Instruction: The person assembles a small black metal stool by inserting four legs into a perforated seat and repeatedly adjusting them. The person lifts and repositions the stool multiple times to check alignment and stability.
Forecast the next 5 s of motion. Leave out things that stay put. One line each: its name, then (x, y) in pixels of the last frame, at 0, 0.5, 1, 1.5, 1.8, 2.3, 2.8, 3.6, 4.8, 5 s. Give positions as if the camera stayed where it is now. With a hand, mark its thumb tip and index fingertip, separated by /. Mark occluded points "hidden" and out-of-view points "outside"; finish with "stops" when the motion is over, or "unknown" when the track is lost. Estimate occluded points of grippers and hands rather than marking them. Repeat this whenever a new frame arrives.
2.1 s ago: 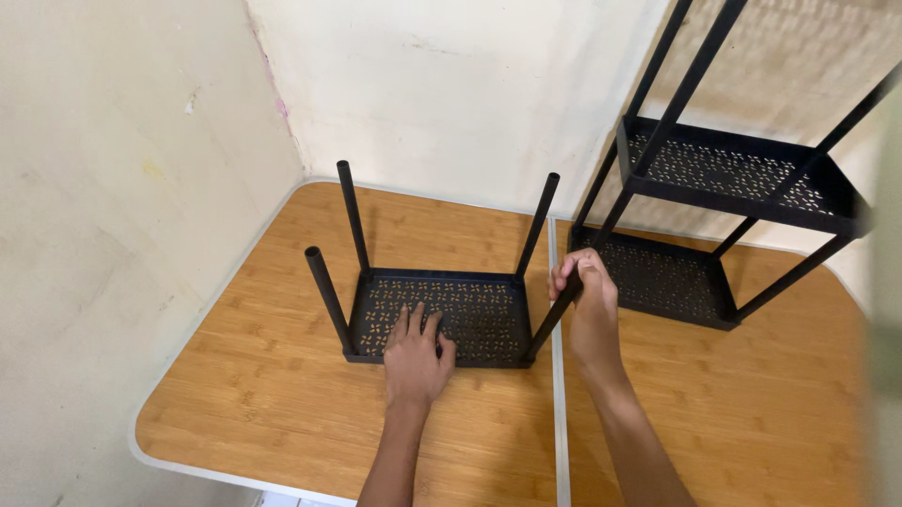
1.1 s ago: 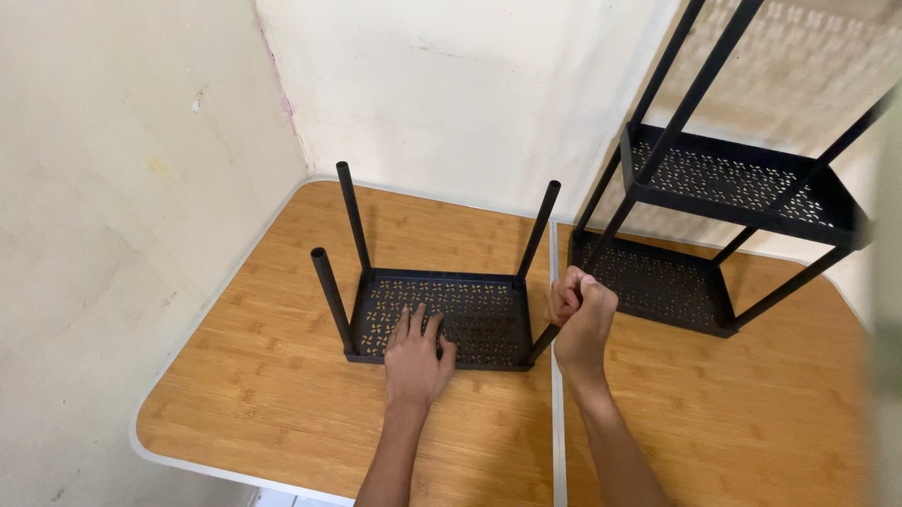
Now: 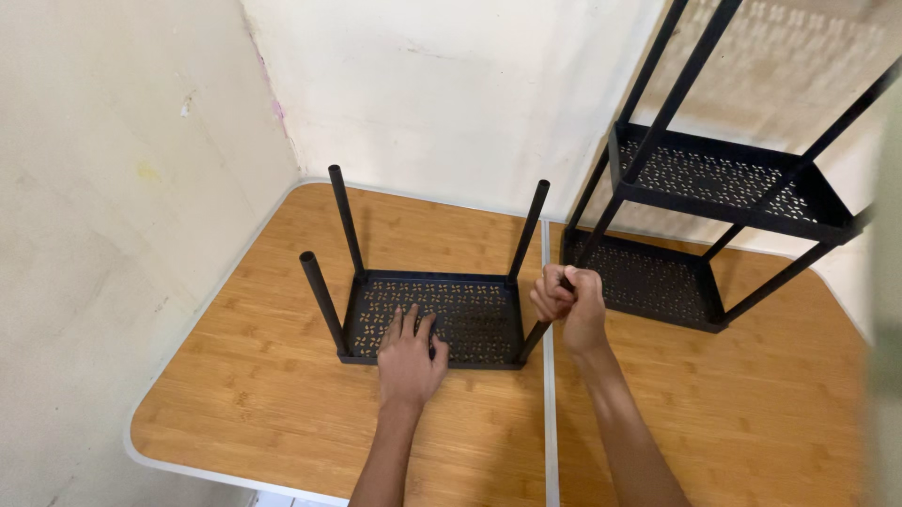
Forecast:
right hand: (570, 267)/(574, 300) (571, 263)/(546, 281) (564, 260)/(564, 285) (564, 252)/(552, 271) (563, 246)/(548, 272) (564, 240)/(558, 278) (572, 249)/(552, 268) (565, 259)/(569, 292) (562, 256)/(547, 282) (565, 253)/(549, 283)

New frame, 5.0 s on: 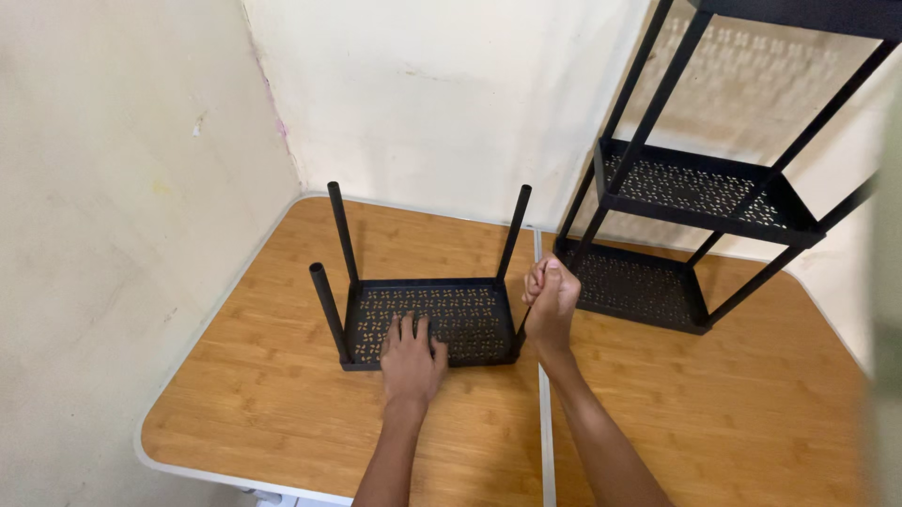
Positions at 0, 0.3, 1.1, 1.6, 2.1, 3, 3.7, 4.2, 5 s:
black perforated stool with four legs: (428, 323) (428, 321) (429, 319) (427, 324) (430, 323) (440, 340) (448, 337) stops
left hand: (434, 340)/(422, 318) (436, 340)/(419, 315) (439, 344)/(424, 314) (427, 353)/(422, 324) (426, 348)/(422, 325) (329, 279)/(347, 319) (335, 285)/(353, 328) (337, 279)/(352, 324) (440, 322)/(433, 311)
right hand: (557, 256)/(542, 285) (552, 246)/(550, 289) (555, 263)/(556, 298) (560, 260)/(552, 290) (564, 263)/(556, 293) (578, 254)/(556, 272) (585, 252)/(566, 277) (587, 265)/(576, 290) (582, 268)/(577, 296)

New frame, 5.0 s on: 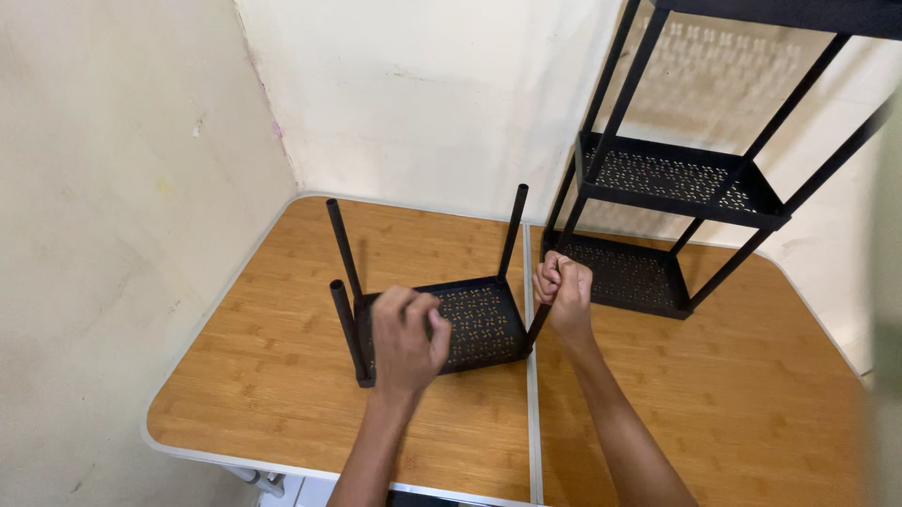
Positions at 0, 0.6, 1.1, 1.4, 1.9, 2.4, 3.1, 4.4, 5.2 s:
left hand: (432, 310)/(426, 299) (438, 334)/(429, 314) stops
right hand: (563, 259)/(559, 284) (563, 255)/(546, 265) (556, 256)/(547, 278) (557, 255)/(561, 281) (566, 257)/(550, 282) (572, 252)/(555, 279) (534, 282)/(545, 308) (525, 293)/(538, 324) (519, 301)/(533, 326)

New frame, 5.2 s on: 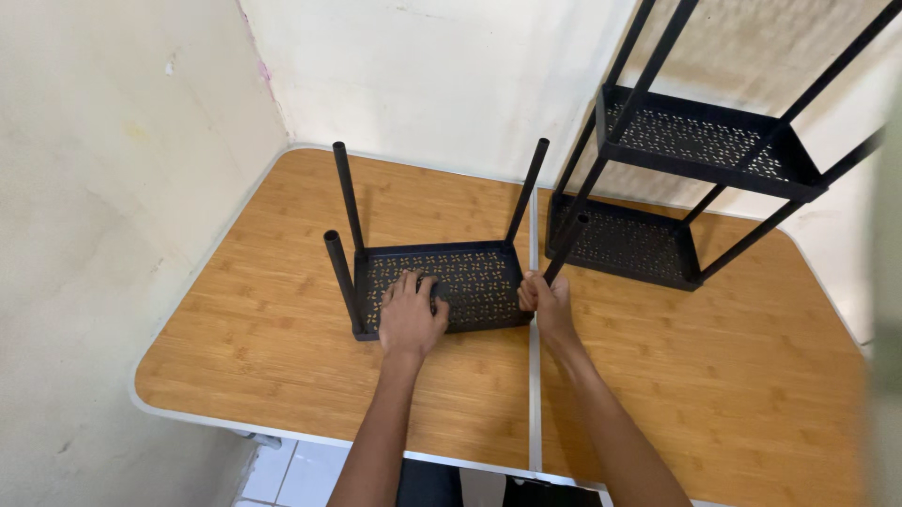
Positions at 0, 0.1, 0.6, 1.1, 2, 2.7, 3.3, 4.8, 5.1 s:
black perforated stool with four legs: (441, 289) (438, 287) (438, 284) (439, 290) (441, 289) (456, 298) (442, 307) (457, 234) (458, 212)
left hand: (437, 300)/(430, 277) (440, 301)/(434, 278) (433, 314)/(435, 291) (347, 240)/(346, 234) (340, 230)/(339, 275) (376, 259)/(388, 305) (371, 256)/(374, 267) (393, 229)/(345, 155) (336, 192)/(313, 160)
right hand: (528, 268)/(542, 295) (527, 268)/(536, 298) (479, 329)/(488, 320) (460, 304)/(470, 270) (463, 308)/(470, 269) (383, 361)/(390, 322) (439, 373)/(423, 356) (527, 188)/(541, 142) (563, 180)/(565, 140)

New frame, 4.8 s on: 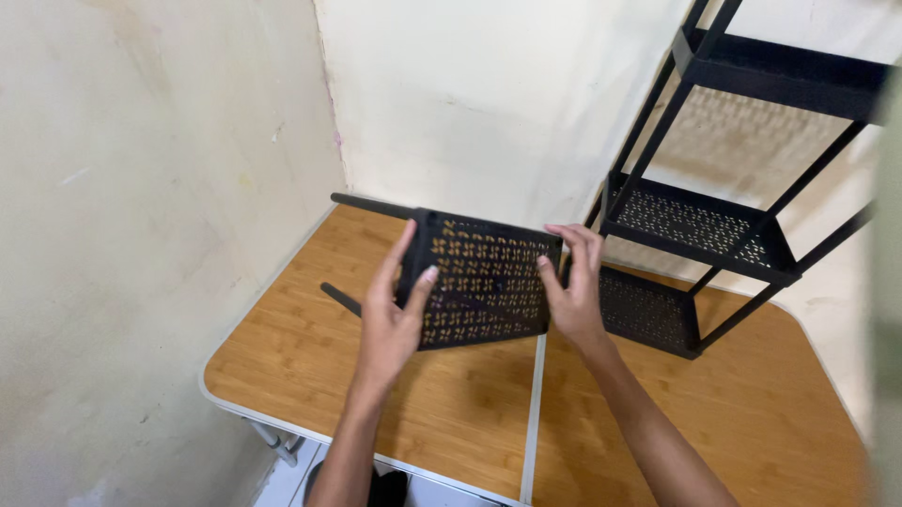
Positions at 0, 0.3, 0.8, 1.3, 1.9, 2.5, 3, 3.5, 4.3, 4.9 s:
black perforated stool with four legs: (479, 282) (483, 268) (482, 271) (474, 264) (472, 262) (480, 265) (480, 263) (483, 262) (483, 268) (486, 278)
left hand: (435, 272)/(411, 222) (398, 244)/(384, 221) (404, 249)/(393, 231) (403, 242)/(386, 231) (403, 222)/(379, 214) (442, 205)/(431, 198) (457, 212)/(440, 198) (453, 221)/(439, 218) (433, 227)/(405, 214) (444, 185)/(423, 185)
right hand: (537, 254)/(548, 223) (567, 252)/(572, 222) (557, 250)/(570, 232) (544, 249)/(546, 229) (515, 249)/(523, 226) (518, 248)/(526, 227) (518, 248)/(525, 228) (551, 200)/(559, 185) (519, 237)/(533, 223) (531, 236)/(542, 245)

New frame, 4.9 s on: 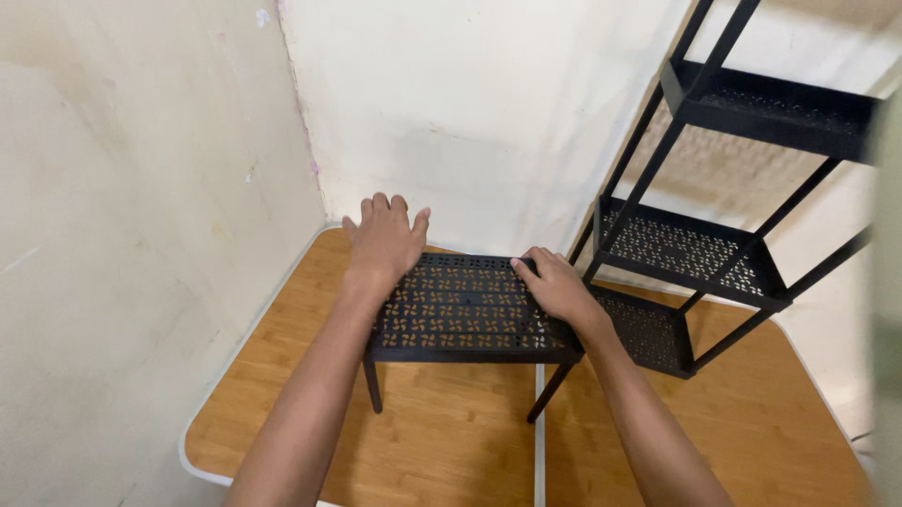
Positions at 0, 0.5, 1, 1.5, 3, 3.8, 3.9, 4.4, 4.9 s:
left hand: (423, 214)/(400, 213) (423, 219)/(406, 244) (419, 224)/(408, 241) (413, 226)/(403, 238) (403, 283)/(372, 264) (370, 301)/(388, 336) (369, 303)/(387, 338) (327, 230)/(311, 221) (383, 261)/(355, 250)
right hand: (515, 261)/(526, 268) (516, 260)/(526, 267) (511, 226)/(522, 247) (536, 225)/(542, 221) (525, 279)/(541, 257) (526, 279)/(541, 261) (525, 278)/(541, 260) (526, 281)/(542, 262) (532, 281)/(540, 263)

